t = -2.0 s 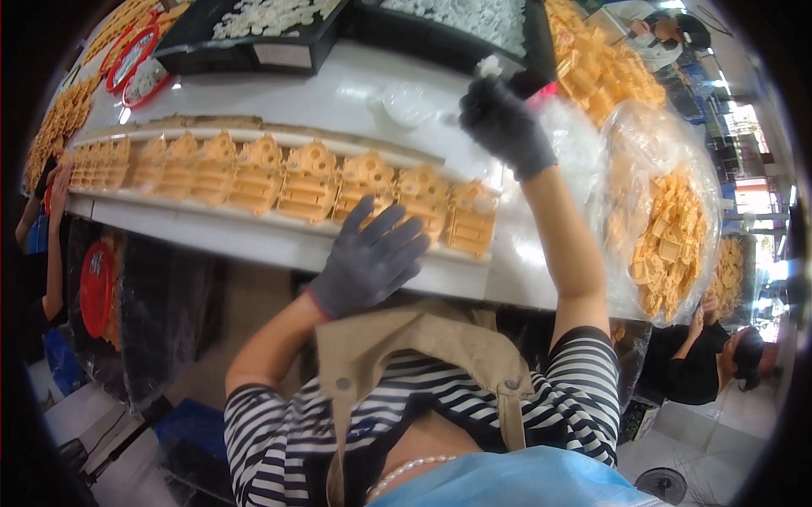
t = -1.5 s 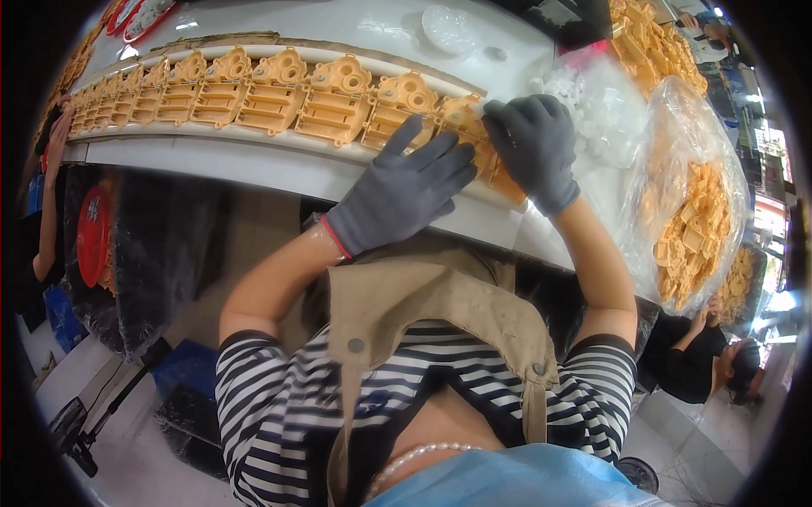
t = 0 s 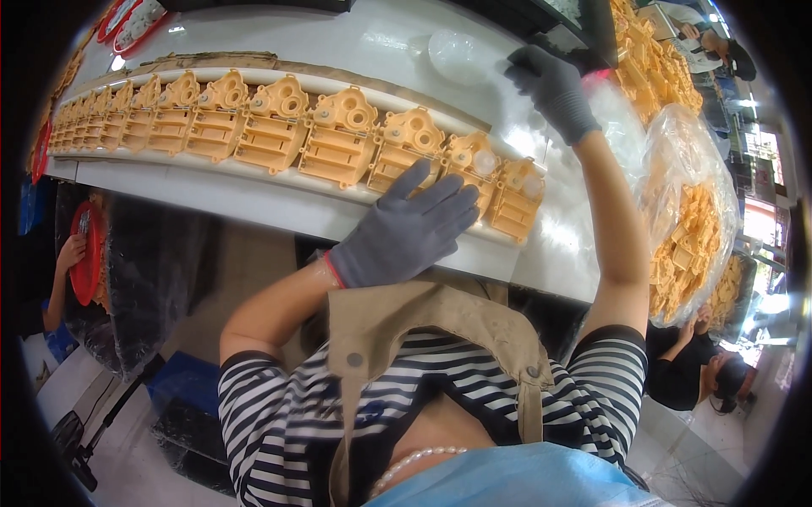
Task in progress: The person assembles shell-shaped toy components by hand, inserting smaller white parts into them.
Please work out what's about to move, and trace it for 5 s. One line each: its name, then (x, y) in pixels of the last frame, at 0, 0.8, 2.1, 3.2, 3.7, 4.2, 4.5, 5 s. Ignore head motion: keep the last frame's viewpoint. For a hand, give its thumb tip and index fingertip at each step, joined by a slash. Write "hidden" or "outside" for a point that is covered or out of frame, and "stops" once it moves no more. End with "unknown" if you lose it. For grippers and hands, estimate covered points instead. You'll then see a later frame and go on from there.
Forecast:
small white plastic gear: hidden (493, 44) (421, 136) stops
small white plastic gear: hidden hidden hidden hidden hidden (462, 56) (538, 31) (375, 111)
left hand: (450, 244)/(471, 212) (450, 241)/(468, 214) (414, 217)/(425, 178) (415, 215)/(427, 180) (421, 221)/(428, 186) (420, 215)/(432, 179) (410, 217)/(421, 184) (354, 200)/(356, 160)
right hand: (509, 73)/(507, 65) (496, 53)/(491, 44) (452, 151)/(437, 139) (535, 97)/(527, 91) (489, 61)/(479, 62) (468, 60)/(468, 54) (534, 41)/(519, 46) (394, 109)/(395, 94)

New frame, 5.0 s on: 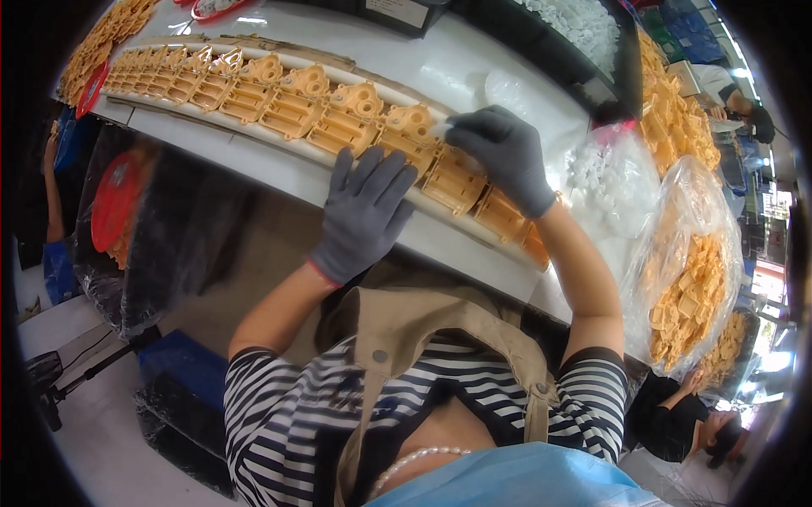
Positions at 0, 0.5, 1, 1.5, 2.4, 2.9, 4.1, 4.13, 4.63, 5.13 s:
small white plastic gear: (440, 128) (418, 132) stops
small white plastic gear: hidden hidden hidden hidden hidden (510, 93) (382, 102) (377, 100) (363, 107) (367, 107)
left hand: (401, 206)/(412, 169) (407, 206)/(411, 171) (405, 204)/(414, 167) (398, 202)/(406, 169) (403, 203)/(408, 170) (405, 207)/(408, 173) (383, 183)/(371, 139) stops
right hand: (453, 132)/(453, 119) (450, 143)/(437, 133) (464, 151)/(448, 136) (585, 166)/(592, 148) (573, 152)/(567, 145) (530, 95)/(523, 94) (397, 101)/(397, 94) (394, 99)/(394, 92) (391, 111)/(378, 103) (520, 129)/(518, 123)

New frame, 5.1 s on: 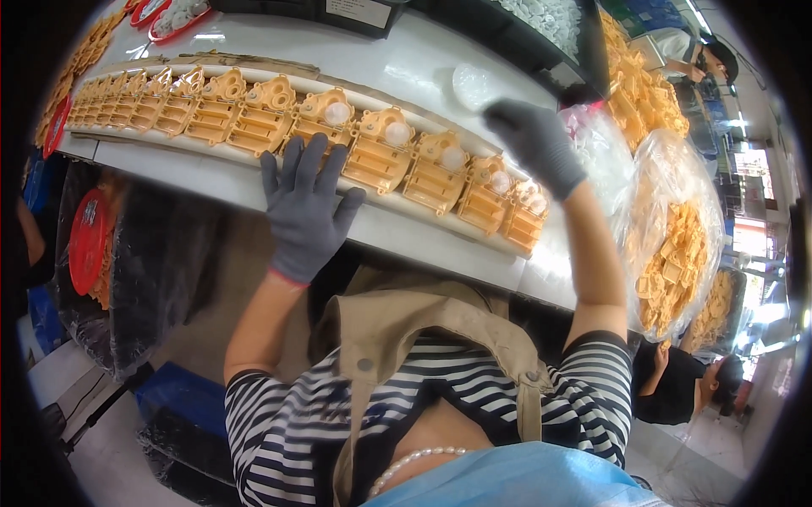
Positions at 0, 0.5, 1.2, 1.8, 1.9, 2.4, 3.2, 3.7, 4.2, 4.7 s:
small white plastic gear: hidden hidden (484, 92) (492, 86) (521, 74) (442, 70) (286, 98) stops
left hand: (360, 188)/(342, 146) (359, 190)/(340, 145) (360, 191)/(343, 147) (361, 189)/(343, 146) (360, 191)/(342, 148) (350, 186)/(328, 145) (322, 162)/(290, 127) stops
right hand: (493, 120)/(490, 114) (556, 147)/(552, 138) (506, 94)/(497, 93) (502, 88)/(496, 83) (523, 82)/(513, 81) (457, 77)/(442, 74) (307, 96)/(301, 92) (505, 132)/(502, 129) (562, 144)/(556, 134) (515, 105)/(509, 102)

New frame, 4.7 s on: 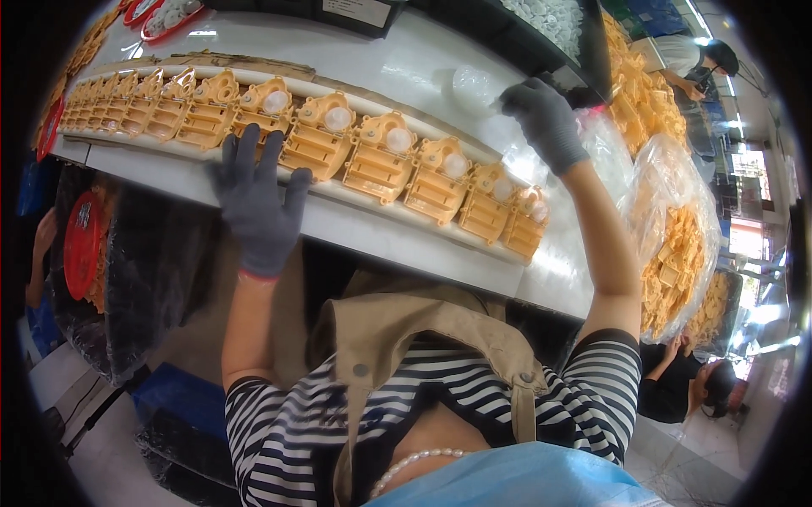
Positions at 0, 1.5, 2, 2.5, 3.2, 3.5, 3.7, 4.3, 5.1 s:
small white plastic gear: (496, 103) (225, 82) (227, 94) stops
small white plastic gear: hidden hidden hidden hidden hidden (506, 113) (482, 96) (472, 90) (520, 50)
left hand: (307, 169)/(278, 133) (258, 138)/(215, 117) (258, 141)/(213, 120) (244, 145)/(206, 120) stops
right hand: (512, 107)/(505, 103) (240, 80)/(244, 78) (253, 87)/(243, 86) (392, 119)/(392, 108) (566, 145)/(566, 144) (521, 117)/(516, 113) (503, 96)/(495, 96) (492, 95)/(483, 92) (520, 66)/(503, 60)

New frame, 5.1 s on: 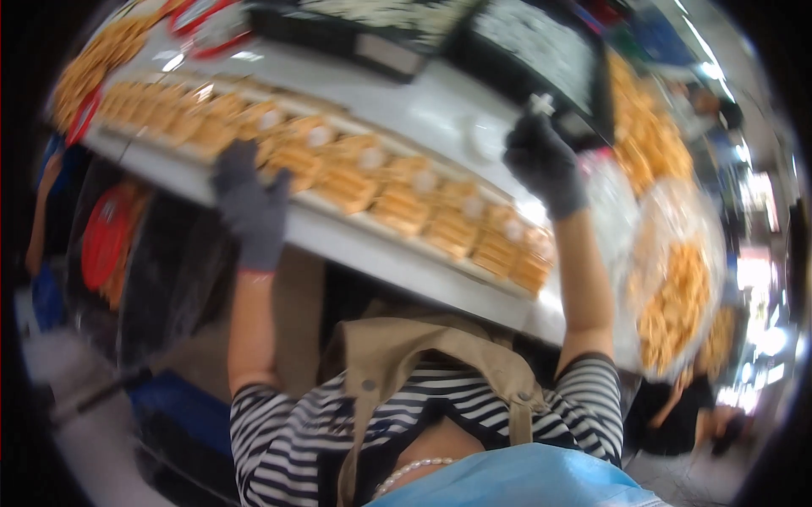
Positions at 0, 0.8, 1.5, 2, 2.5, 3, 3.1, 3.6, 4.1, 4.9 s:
small white plastic gear: (542, 105) (238, 94) (237, 104) stops
small white plastic gear: hidden hidden hidden hidden hidden hidden hidden (496, 145) (495, 141) (528, 100)
left hand: (286, 168)/(255, 139) (262, 143)/(224, 126) (258, 143)/(224, 124) (245, 147)/(215, 125) (247, 147)/(214, 126) unknown
right hand: (541, 119)/(527, 113) (257, 89)/(258, 86) (357, 77)/(344, 71) (580, 209)/(583, 198) (556, 193)/(557, 180) (525, 141)/(518, 137) (522, 143)/(518, 143) (511, 145)/(509, 144) (512, 141)/(507, 139) (533, 117)/(514, 103)

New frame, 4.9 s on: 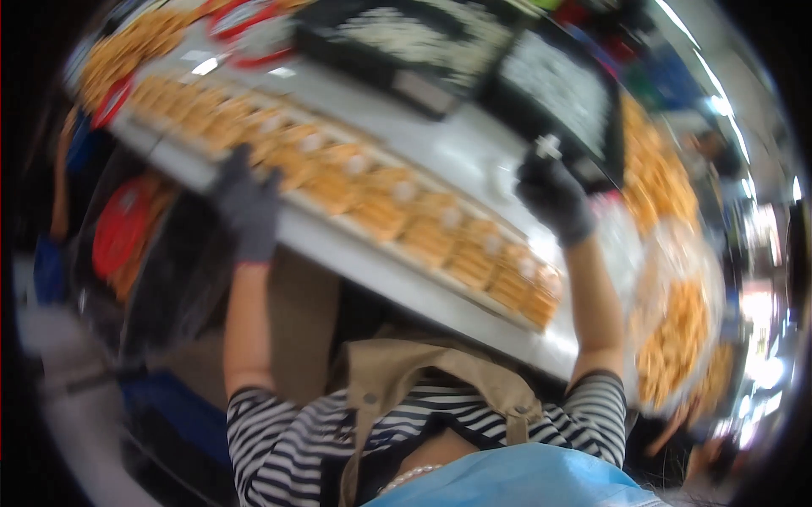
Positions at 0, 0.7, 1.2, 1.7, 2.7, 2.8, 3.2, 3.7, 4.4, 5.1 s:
small white plastic gear: (548, 147) (241, 102) (240, 110) stops
handful of small white plastic parts: hidden hidden hidden hidden hidden hidden hidden (551, 87) (568, 83) (575, 74)
left hand: (273, 168)/(244, 146) (249, 140)/(228, 119) (248, 143)/(227, 124) (240, 146)/(218, 123) (227, 153)/(214, 131) (229, 153)/(215, 133) (230, 151)/(215, 132) (226, 108)/(214, 85) (563, 54)/(576, 66) (568, 50)/(582, 49)
right hand: (551, 163)/(535, 148) (256, 95)/(258, 97) (264, 103)/(258, 106) (504, 37)/(501, 27) (509, 88)/(505, 82) (507, 89)/(504, 84) (510, 93)/(501, 84) (527, 84)/(519, 86) (582, 72)/(567, 66) (597, 86)/(594, 64)

